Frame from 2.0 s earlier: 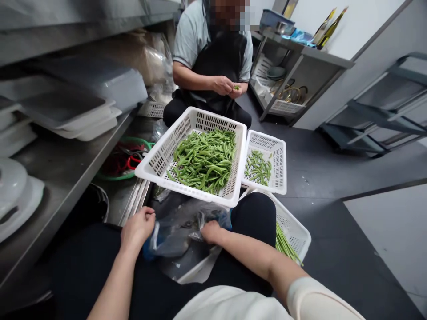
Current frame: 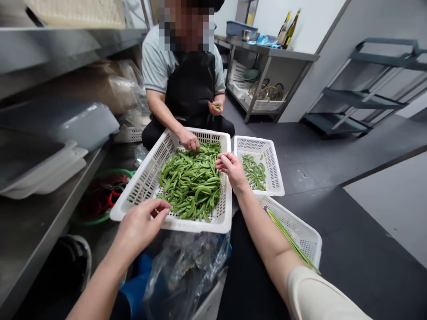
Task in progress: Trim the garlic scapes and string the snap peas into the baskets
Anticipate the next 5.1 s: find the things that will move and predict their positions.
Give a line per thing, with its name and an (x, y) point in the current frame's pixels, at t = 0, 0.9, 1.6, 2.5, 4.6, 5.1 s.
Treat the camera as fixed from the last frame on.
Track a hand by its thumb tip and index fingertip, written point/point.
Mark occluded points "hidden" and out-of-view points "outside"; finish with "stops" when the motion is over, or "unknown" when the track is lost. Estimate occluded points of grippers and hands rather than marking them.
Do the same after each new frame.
green snap pea: hidden (193, 183) (212, 165) (201, 182) hidden hidden
left hand: (169, 211)/(172, 212) (192, 183)/(190, 186) (184, 190)/(179, 194) (201, 181)/(198, 186) unknown
right hand: (218, 160)/(216, 163) (195, 184)/(192, 183) (209, 166)/(210, 169) (199, 188)/(202, 189) unknown

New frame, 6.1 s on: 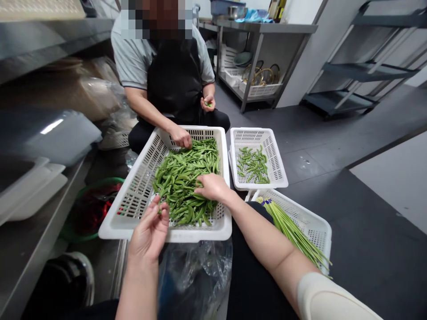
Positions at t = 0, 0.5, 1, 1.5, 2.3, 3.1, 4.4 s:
green snap pea: hidden (198, 179) (191, 194) (190, 211) hidden hidden hidden
green snap pea: hidden hidden hidden hidden hidden (184, 204) (194, 190)
left hand: (160, 209)/(157, 199) (187, 210)/(188, 210) (188, 211)/(193, 212) (175, 202)/(174, 212) (193, 257)/(192, 271) (178, 207)/(181, 206) (179, 205)/(180, 206)
right hand: (196, 188)/(198, 187) (189, 184)/(195, 187) (179, 197)/(190, 195) (178, 209)/(180, 211) (186, 198)/(188, 196) (186, 205)/(184, 205) (184, 196)/(189, 195)

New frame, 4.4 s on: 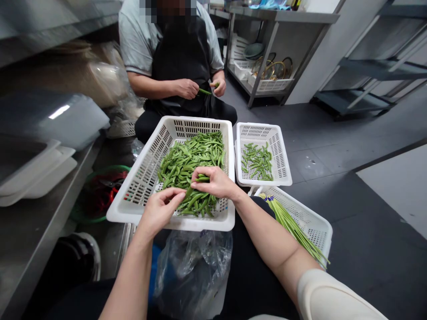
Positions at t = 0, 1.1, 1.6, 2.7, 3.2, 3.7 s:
green snap pea: (200, 180) (193, 189) hidden hidden hidden hidden
green snap pea: hidden hidden hidden (185, 194) (183, 203) (182, 198)
left hand: (185, 194)/(186, 195) (185, 190)/(182, 192) (163, 210)/(157, 206) (181, 208)/(185, 213) (171, 197)/(172, 204) (168, 190)/(169, 197)
right hand: (191, 185)/(195, 185) (179, 201)/(186, 199) (189, 196)/(185, 196) (175, 195)/(180, 195) (171, 201)/(179, 205) (174, 189)/(178, 194)

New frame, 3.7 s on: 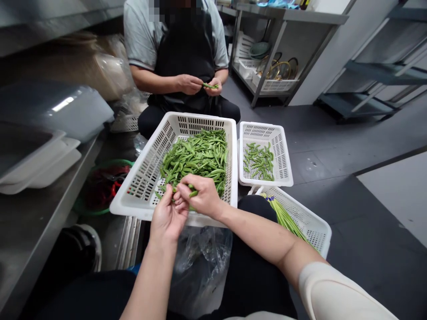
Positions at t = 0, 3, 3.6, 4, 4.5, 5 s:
green snap pea: hidden hidden (190, 175) (191, 194) (191, 203) (193, 200)
left hand: (171, 185)/(173, 192) (193, 259)/(199, 256) (191, 234)/(193, 241) (187, 209)/(189, 211) (188, 212)/(189, 225) (178, 198)/(177, 207)
right hand: (178, 184)/(182, 190) (249, 151)/(254, 140) (187, 168)/(189, 173) (182, 179)/(187, 185) (179, 190)/(184, 195) (177, 192)/(183, 197)

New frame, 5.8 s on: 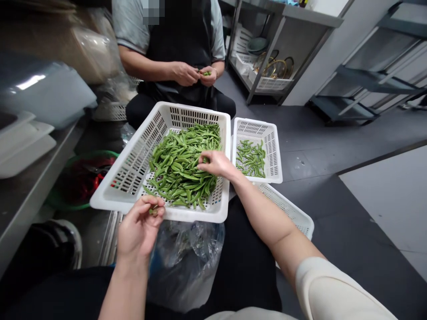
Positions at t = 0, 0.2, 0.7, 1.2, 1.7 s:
green snap pea: hidden hidden (192, 178) (196, 183) (176, 192)
left hand: (153, 205)/(154, 203) (160, 206)/(159, 202) (186, 190)/(189, 193) (152, 188)/(154, 191) (173, 190)/(170, 205)
right hand: (199, 165)/(201, 162) (201, 169)/(200, 169) (183, 166)/(193, 167) (179, 175)/(180, 176) (172, 203)/(178, 200)

